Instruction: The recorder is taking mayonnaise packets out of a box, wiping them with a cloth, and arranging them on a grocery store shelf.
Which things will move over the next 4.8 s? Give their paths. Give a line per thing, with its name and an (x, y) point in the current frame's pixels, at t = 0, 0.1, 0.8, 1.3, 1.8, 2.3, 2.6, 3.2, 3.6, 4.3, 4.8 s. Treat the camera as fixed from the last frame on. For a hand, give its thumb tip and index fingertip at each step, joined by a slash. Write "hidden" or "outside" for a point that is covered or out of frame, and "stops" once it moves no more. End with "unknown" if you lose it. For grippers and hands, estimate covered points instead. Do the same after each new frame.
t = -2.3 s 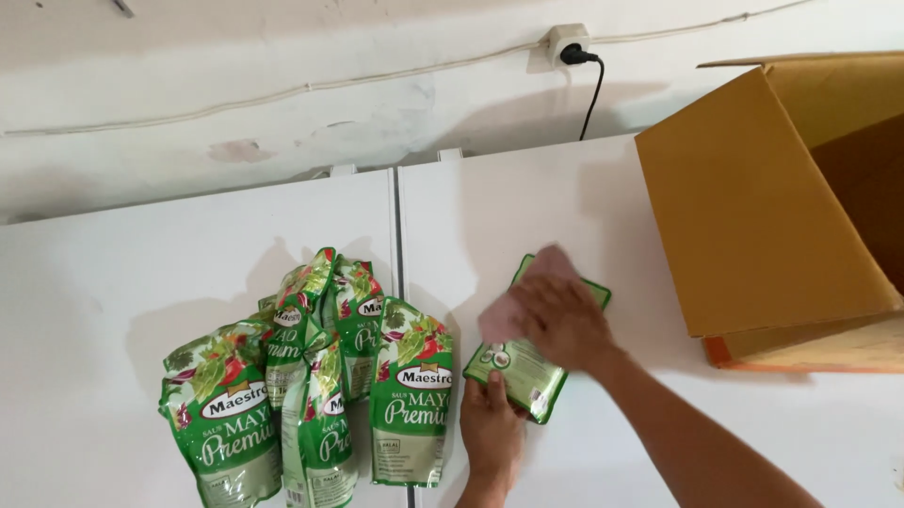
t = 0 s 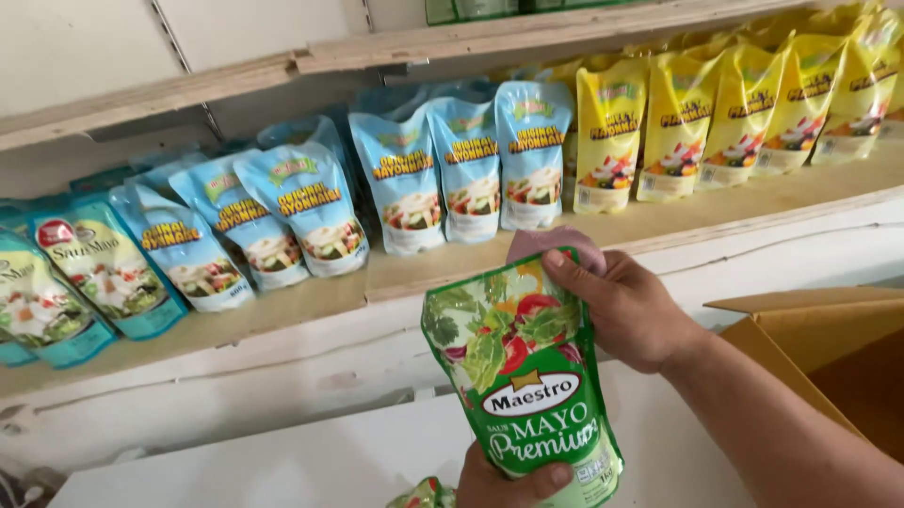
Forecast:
pink cloth: (559, 246) (567, 176) outside (567, 9) (565, 26) (565, 53) (541, 274) outside (637, 503) outside outside
green Maestro mayonnaise pouch: (525, 384) (502, 326) outside outside outside outside outside hidden hidden hidden hidden
left hand: outside/(556, 455) (551, 414)/(541, 352) outside outside (512, 18)/outside (519, 21)/outside (525, 259)/(505, 291) outside outside outside outside
right hand: (552, 252)/(522, 263) (538, 177)/(507, 191) outside/(607, 3) (572, 26)/outside (570, 45)/(561, 13) (583, 88)/(570, 22) (545, 284)/(530, 267) outside outside outside/(609, 489) outside/(608, 483)

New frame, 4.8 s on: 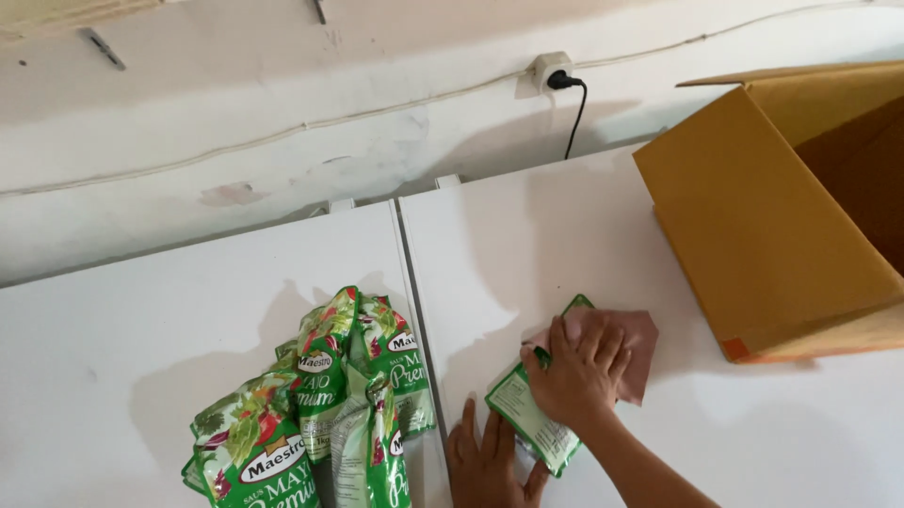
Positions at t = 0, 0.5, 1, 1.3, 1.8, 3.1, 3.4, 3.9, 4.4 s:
pink cloth: (616, 347) (571, 379) (566, 333) (597, 355) (624, 367) (646, 294) (555, 330) (633, 344) (572, 330)
green Maestro mayonnaise pouch: (554, 384) (568, 390) (557, 383) (562, 377) (562, 374) (567, 369) (559, 394) (550, 395) (561, 401)
left hand: (544, 452)/(502, 406) (538, 466)/(511, 407) (544, 457)/(496, 399) (543, 456)/(508, 402) (544, 461)/(506, 401) (499, 406)/(516, 414) (474, 420)/(496, 418) (479, 418)/(506, 427) (476, 420)/(507, 431)
right hand: (524, 347)/(563, 315) (543, 406)/(546, 363) (542, 372)/(533, 343) (551, 359)/(586, 323) (542, 364)/(599, 341) (648, 303)/(650, 281) (537, 372)/(523, 357) (567, 365)/(586, 327) (539, 370)/(539, 343)

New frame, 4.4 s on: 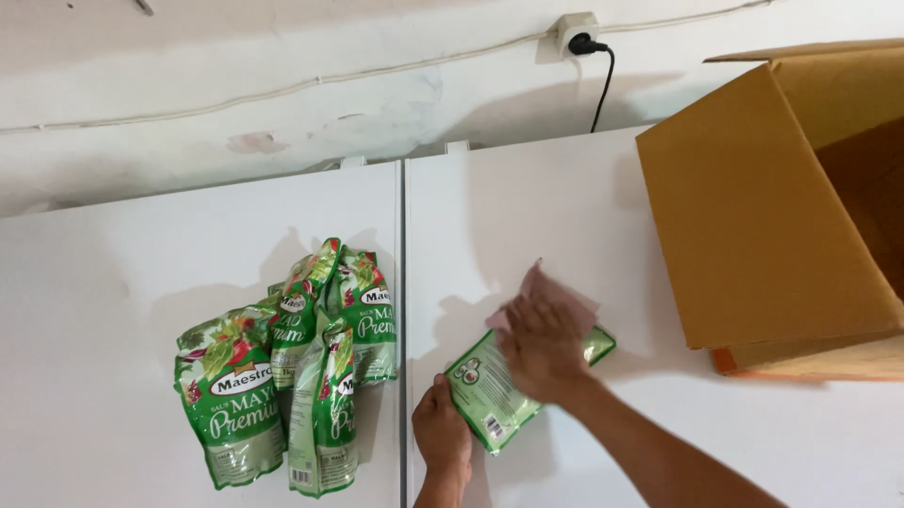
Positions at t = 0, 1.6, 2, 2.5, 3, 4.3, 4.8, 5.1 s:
pink cloth: (544, 303) outside hidden hidden hidden hidden outside (389, 296)
green Maestro mayonnaise pouch: (523, 370) (352, 174) hidden hidden hidden hidden hidden hidden
right hand: (502, 337)/(512, 313) outside/(388, 14) unknown

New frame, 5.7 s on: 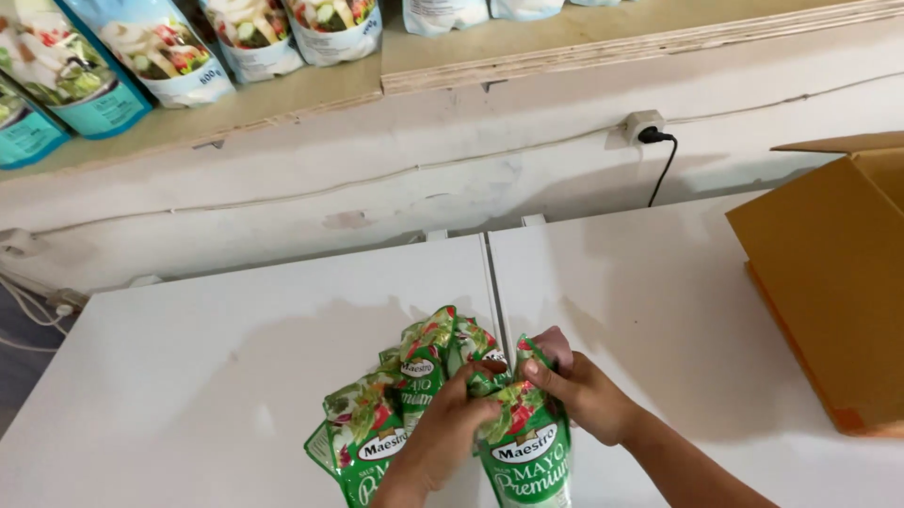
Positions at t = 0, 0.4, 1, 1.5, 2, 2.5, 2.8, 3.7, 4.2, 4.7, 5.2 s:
pink cloth: (551, 350) (656, 400) (642, 372) (620, 403) (609, 373) (650, 352) (632, 368) (672, 353) (645, 383) (665, 394) (677, 377)
green Maestro mayonnaise pouch: (523, 437) (604, 435) (625, 405) (632, 389) (624, 383) (612, 395) (616, 376) (620, 379) (627, 429) (618, 423) (649, 396)
left hand: (498, 402)/(502, 379) (550, 349)/(556, 358) (558, 468)/(569, 471) (595, 467)/(569, 426) (607, 465)/(565, 421) (595, 473)/(562, 428) (621, 479)/(570, 416) (602, 447)/(590, 435) (544, 445)/(563, 446) (544, 439)/(569, 444) (639, 447)/(634, 448)
right hand: (527, 367)/(515, 380) (625, 368)/(621, 387) (601, 391)/(612, 345) (614, 410)/(574, 383) (581, 398)/(563, 382) (607, 356)/(627, 319) (588, 381)/(606, 339) (678, 357)/(676, 328) (601, 413)/(585, 387) (617, 383)/(642, 354) (688, 342)/(624, 347)

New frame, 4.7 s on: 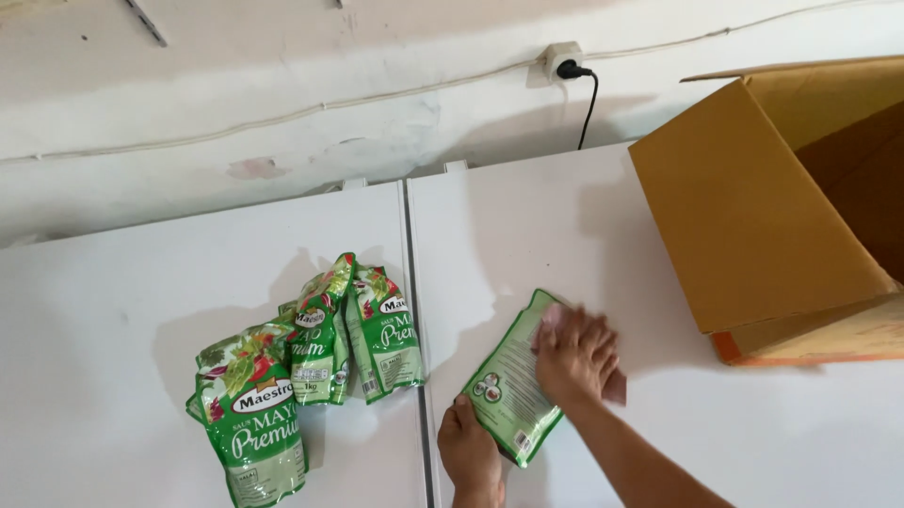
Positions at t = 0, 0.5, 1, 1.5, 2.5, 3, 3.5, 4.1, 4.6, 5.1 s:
pink cloth: (582, 350) (586, 331) (536, 236) outside hidden outside outside hidden (389, 287) (486, 305)
green Maestro mayonnaise pouch: (525, 378) (540, 347) (501, 364) (132, 193) hidden hidden outside hidden hidden hidden
green Maestro mayonnaise pouch: (386, 332) (386, 332) (386, 332) hidden hidden hidden hidden hidden hidden (413, 324)
left hand: (460, 398)/(485, 402) (533, 400)/(528, 401) (516, 408)/(540, 390) (118, 307)/(275, 54) unknown
right hand: (536, 341)/(564, 312) (597, 295)/(538, 302) (540, 308)/(502, 314) (359, 7)/(357, 41) outside outside outside unknown

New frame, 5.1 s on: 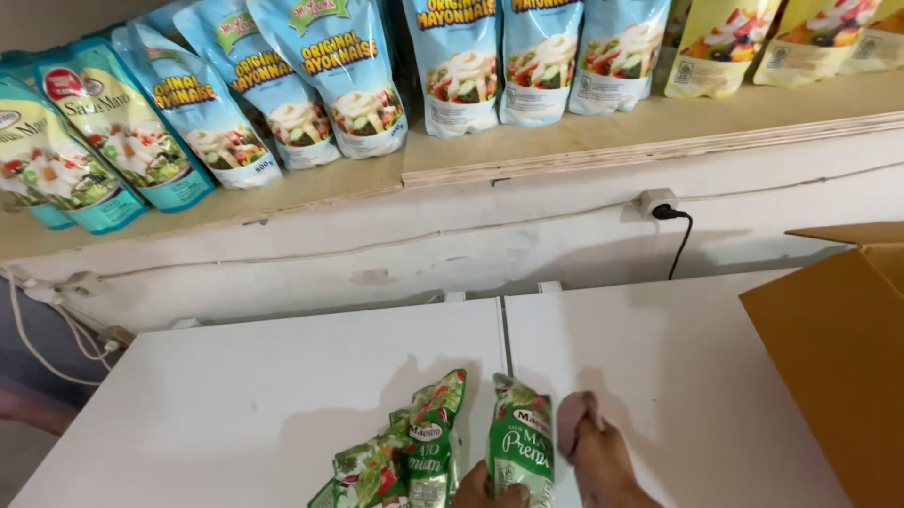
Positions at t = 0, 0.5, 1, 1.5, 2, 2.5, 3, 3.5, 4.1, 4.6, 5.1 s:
pink cloth: (575, 419) (676, 505) (699, 505) (681, 492) (692, 460) (689, 455) (663, 506) (676, 458) (656, 441) outside (646, 461)
green Maestro mayonnaise pouch: (521, 444) (608, 478) (604, 497) (633, 491) (615, 491) (624, 507) (628, 491) (622, 497) (618, 496) (635, 480) (615, 491)
left hand: (521, 494)/(518, 473) (565, 498)/(537, 506) (513, 483)/(512, 489) (563, 491)/(567, 507) (557, 503)/(565, 502) outside/(553, 500) outside outside outside outside outside
right hand: (576, 414)/(567, 422) (681, 466)/(682, 448) (678, 484)/(669, 463) outside/(628, 460) (639, 466)/(648, 425) (635, 459)/(642, 421) (625, 493)/(673, 465) (626, 483)/(626, 434) (592, 472)/(611, 422) outside/(592, 483) (613, 455)/(646, 418)

